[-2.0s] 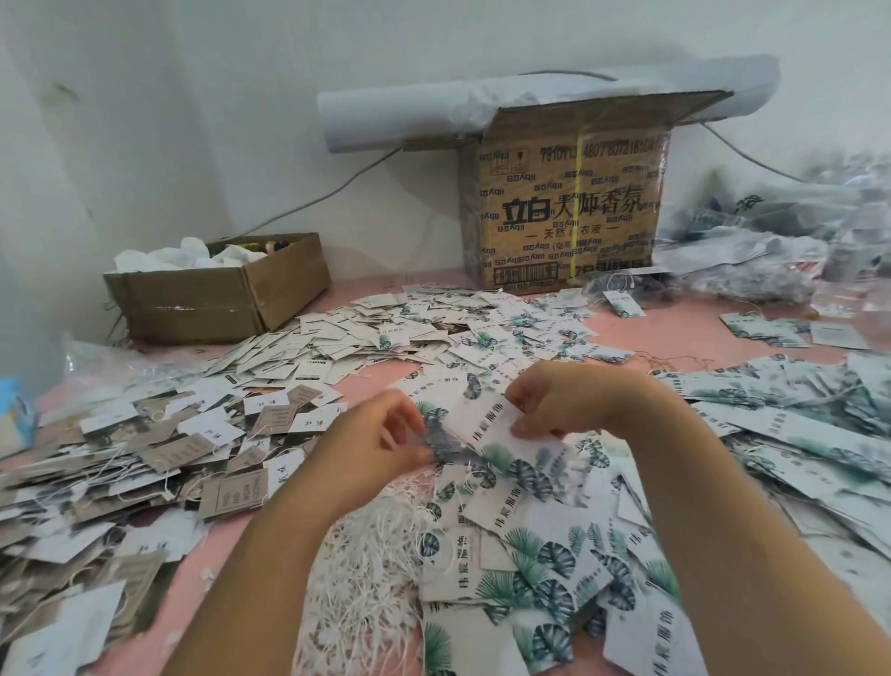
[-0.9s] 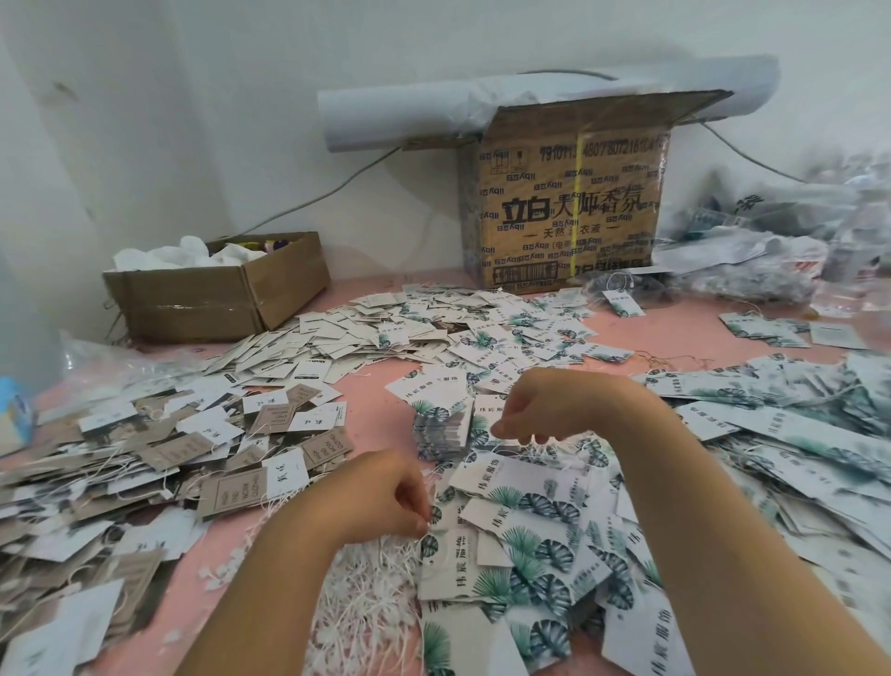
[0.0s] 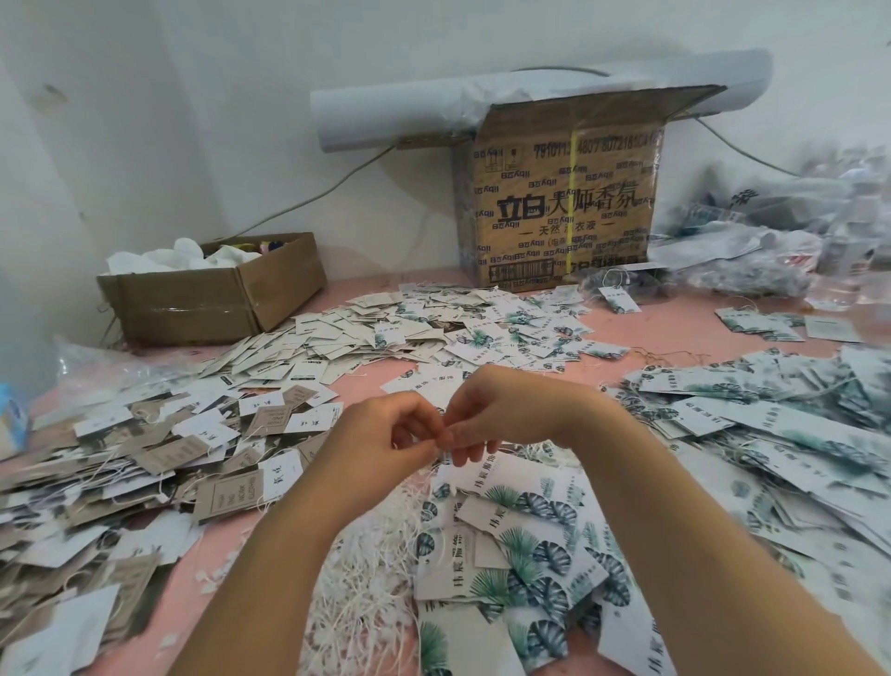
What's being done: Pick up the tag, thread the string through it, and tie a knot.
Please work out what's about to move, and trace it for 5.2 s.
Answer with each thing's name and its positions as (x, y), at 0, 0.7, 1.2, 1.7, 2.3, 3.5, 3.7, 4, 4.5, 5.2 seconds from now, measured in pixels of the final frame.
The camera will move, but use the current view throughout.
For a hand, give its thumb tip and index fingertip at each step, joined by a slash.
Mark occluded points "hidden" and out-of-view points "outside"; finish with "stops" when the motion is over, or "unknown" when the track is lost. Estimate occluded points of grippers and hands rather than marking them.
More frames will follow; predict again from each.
white leaf-print tag: (437, 386) (437, 386) (437, 386) (437, 386) (437, 386) (437, 389) (435, 394) (492, 357) (471, 369) (385, 413)
thin white string: (441, 445) (429, 419) (449, 385) (425, 403) (418, 403) hidden hidden (515, 364) (493, 376) (415, 442)
left hand: (443, 446)/(447, 435) (435, 429)/(431, 406) (432, 426)/(433, 436) (415, 404)/(421, 402) (402, 398)/(405, 389) (408, 410)/(402, 390) (415, 420)/(401, 392) (415, 423)/(399, 394) (421, 427)/(403, 393) (376, 416)/(383, 427)
right hand: (436, 438)/(442, 455) (428, 411)/(443, 428) (460, 350)/(477, 354) (427, 384)/(425, 401) (434, 403)/(425, 400) (452, 400)/(449, 393) (462, 382)/(452, 380) (511, 357)/(510, 373) (486, 371)/(484, 378) (400, 431)/(397, 412)

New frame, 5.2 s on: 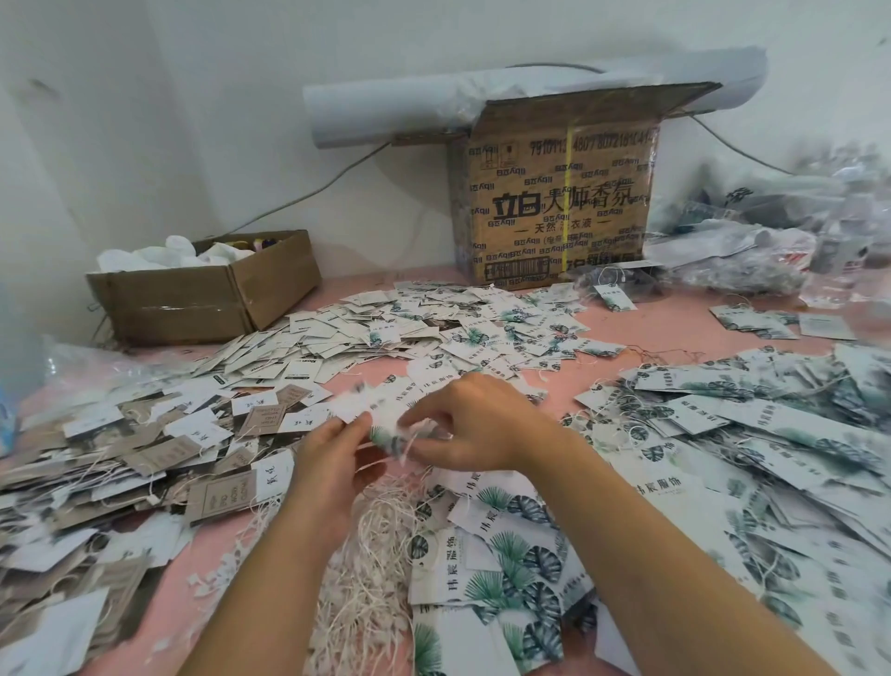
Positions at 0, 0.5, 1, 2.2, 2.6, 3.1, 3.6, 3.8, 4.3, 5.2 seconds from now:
white leaf-print tag: (379, 413) (378, 412) (380, 414) (390, 439) stops
white leaf-print tag: (489, 419) (489, 419) (489, 419) (496, 411) (500, 401) (514, 389) (516, 390) (527, 396) (496, 412) (510, 393)
left hand: (370, 415)/(377, 426) (367, 410)/(372, 415) (368, 409)/(372, 418) (378, 410)/(385, 411) stops
right hand: (395, 430)/(391, 412) (476, 421)/(523, 428) (502, 414)/(531, 418) (487, 420)/(520, 427) (496, 409)/(524, 414) (520, 376)/(543, 395) (518, 380)/(553, 394) (536, 384)/(547, 405) (484, 426)/(523, 429) (499, 401)/(527, 416)

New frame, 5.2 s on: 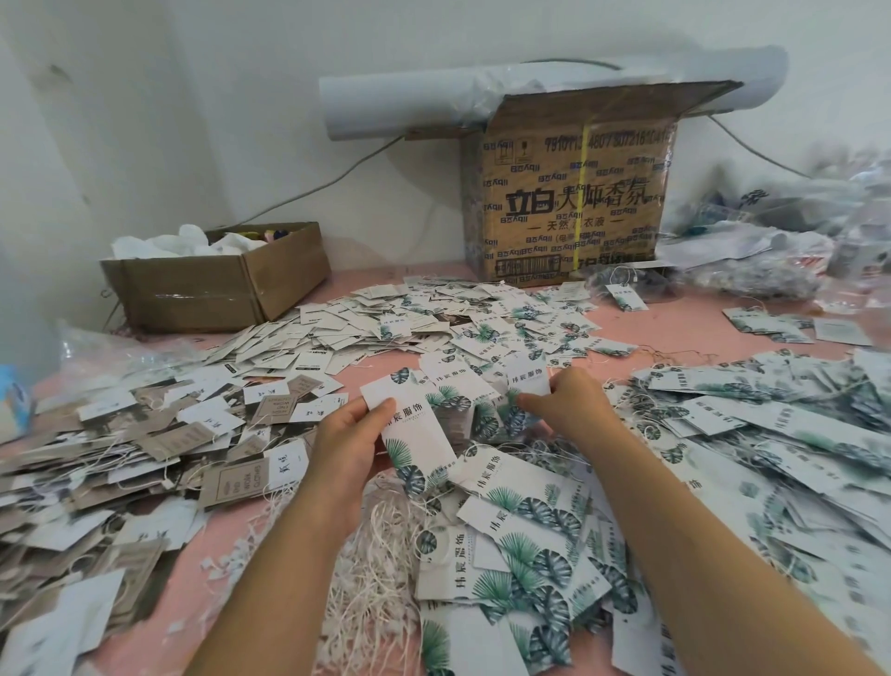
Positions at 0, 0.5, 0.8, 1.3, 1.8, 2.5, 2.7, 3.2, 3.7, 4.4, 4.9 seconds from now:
white leaf-print tag: (408, 431) (409, 431) (411, 430) (410, 431) (409, 431) (409, 430) (408, 430) (409, 429) (427, 419) (436, 408) (445, 398)
white leaf-print tag: (523, 389) (516, 398) (522, 396) (521, 403) (524, 400) (529, 394) (523, 400) (537, 381) (463, 377) (460, 395) (472, 389)
thin white string: hidden hidden hidden hidden hidden hidden hidden hidden hidden (492, 308) (463, 310)
left hand: (395, 401)/(404, 400) (396, 403)/(405, 402) (397, 404)/(406, 402) (396, 405)/(405, 403) (396, 403)/(406, 403) (395, 402)/(405, 402) (395, 403)/(405, 403) (396, 402)/(406, 401) (412, 388)/(423, 385) (424, 372)/(432, 364) (442, 359)/(442, 341)
right hand: (511, 396)/(539, 412) (524, 385)/(544, 415) (531, 373)/(553, 406) (544, 381)/(564, 403) (533, 376)/(561, 398) (545, 366)/(569, 393) (537, 381)/(562, 405) (544, 353)/(578, 384) (466, 349)/(480, 391) (503, 304)/(499, 281) (459, 308)/(460, 300)

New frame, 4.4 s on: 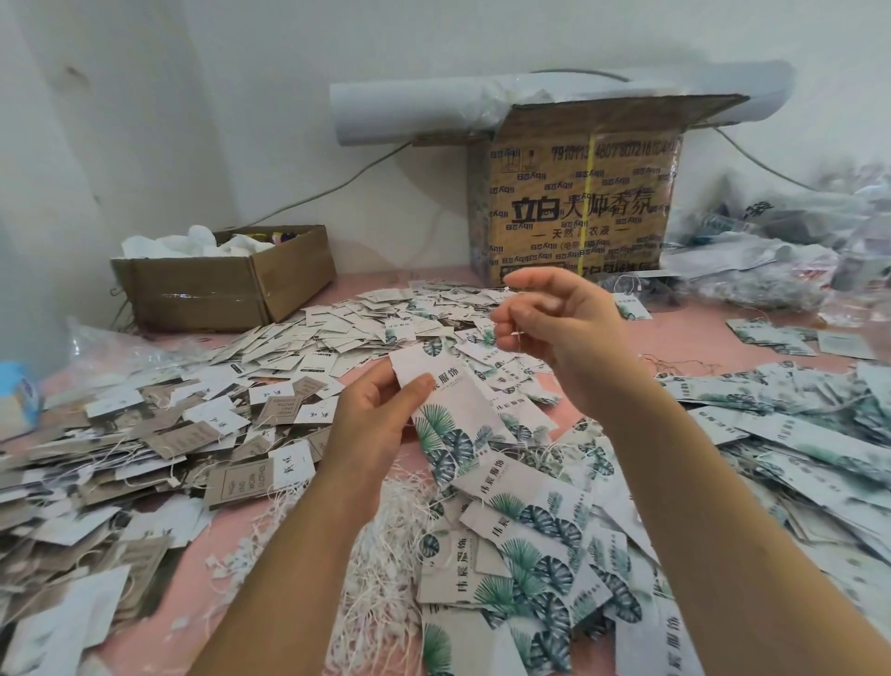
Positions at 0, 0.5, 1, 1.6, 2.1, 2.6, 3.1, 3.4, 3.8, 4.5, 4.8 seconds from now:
white leaf-print tag: (441, 413) (451, 403) (452, 402) (453, 399) (453, 398) (455, 389) (447, 388) (427, 389) (456, 385) (469, 443) (470, 446)
white leaf-print tag: (465, 400) (477, 395) (480, 393) (478, 394) (480, 398) (459, 389) (454, 389) (431, 389) hidden hidden hidden
thin white string: (498, 315) (471, 316) (463, 324) (450, 330) (448, 330) (428, 329) (428, 336) (437, 344) (448, 350) (452, 350) (458, 358)
left hand: (430, 376)/(438, 369) (448, 364)/(449, 347) (451, 355)/(449, 339) (451, 343)/(458, 326) (445, 339)/(461, 339) (431, 341)/(431, 336) (408, 330)/(426, 343) (359, 315)/(372, 323) (364, 321)/(377, 328) (458, 362)/(446, 348) (458, 353)/(470, 348)
right hand: (509, 311)/(506, 288) (466, 315)/(467, 307) (459, 320)/(462, 310) (447, 322)/(446, 320) (449, 323)/(446, 327) (436, 328)/(429, 330) (433, 340)/(444, 346) (484, 351)/(495, 360) (518, 336)/(512, 338) (446, 343)/(449, 344) (447, 332)/(454, 340)

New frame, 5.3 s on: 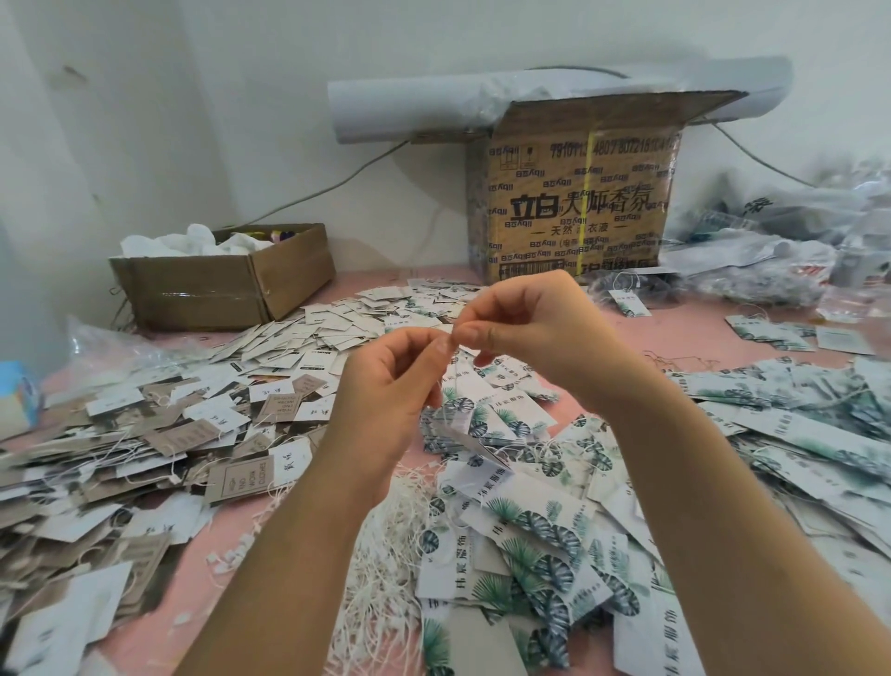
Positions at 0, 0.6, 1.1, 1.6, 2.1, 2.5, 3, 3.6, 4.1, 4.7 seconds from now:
white leaf-print tag: (468, 442) (466, 440) (456, 422) (454, 411) (439, 412) (510, 472) (522, 487) (525, 504) stops
white leaf-print tag: hidden hidden hidden (474, 406) (456, 404) hidden hidden hidden hidden hidden
thin white string: (455, 360) (444, 354) (453, 337) (481, 315) (447, 336) hidden hidden hidden hidden hidden
thin white string: hidden hidden hidden hidden hidden hidden hidden (448, 495) (457, 444) (481, 376)
left hand: (454, 339)/(462, 345) (446, 335)/(441, 333) (484, 354)/(453, 352) (481, 370)/(448, 320) (452, 359)/(410, 322) (432, 421)/(432, 425) (423, 530)/(399, 507) (462, 489)/(457, 486) (464, 436)/(463, 446) (449, 405)/(447, 420)
right hand: (446, 339)/(450, 337) (435, 332)/(444, 331) (456, 278)/(460, 288) (499, 282)/(502, 275) (445, 360)/(436, 375) (506, 442)/(494, 436) (515, 454)/(528, 450) (515, 451)/(517, 447) (448, 452)/(464, 455) (506, 336)/(512, 360)

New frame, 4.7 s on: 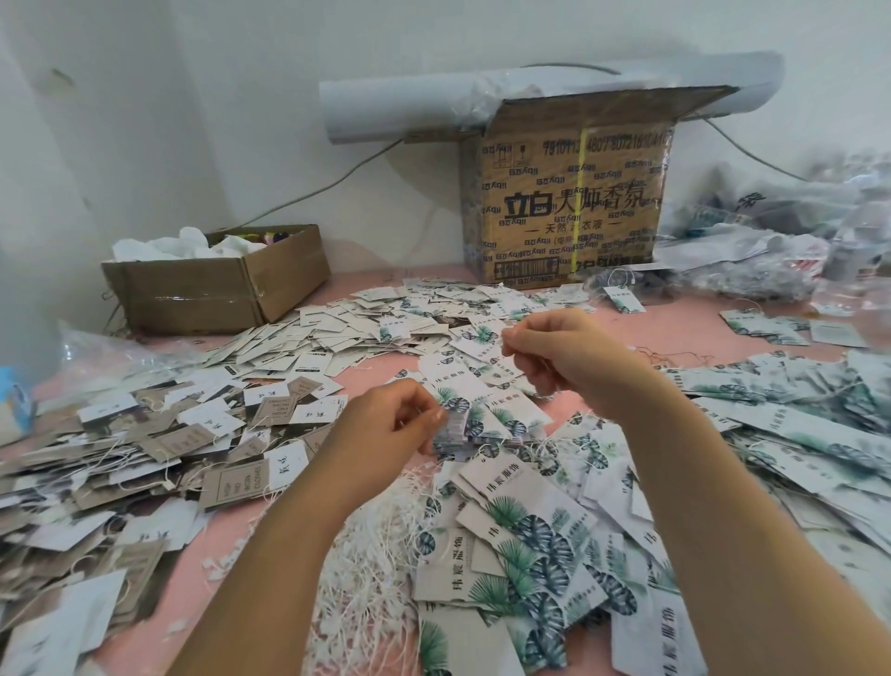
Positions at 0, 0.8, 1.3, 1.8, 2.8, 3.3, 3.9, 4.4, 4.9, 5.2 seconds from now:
white leaf-print tag: (452, 383) (452, 383) (449, 377) (420, 379) (434, 406) (441, 389) (433, 409) (444, 410) stops
white leaf-print tag: (512, 414) hidden hidden hidden (513, 395) (456, 370) (451, 395) (464, 403) hidden hidden
thin white string: (475, 376) hidden hidden hidden hidden hidden (460, 338) (464, 331) (452, 332) (442, 337)
left hand: (444, 405)/(442, 421) (434, 404)/(427, 392) (439, 421)/(425, 385) (427, 396)/(435, 403) (442, 422)/(442, 427) (460, 407)/(454, 421) (416, 372)/(426, 370) (437, 371)/(437, 373) (431, 364)/(443, 343) (437, 362)/(453, 341)
right hand: (499, 335)/(506, 359) (467, 377)/(494, 367) (486, 391)/(500, 401) (450, 388)/(463, 401) (531, 389)/(540, 406) (458, 383)/(494, 390) (478, 356)/(462, 345) (466, 337)/(467, 342) (451, 331)/(460, 337) (442, 325)/(439, 329)

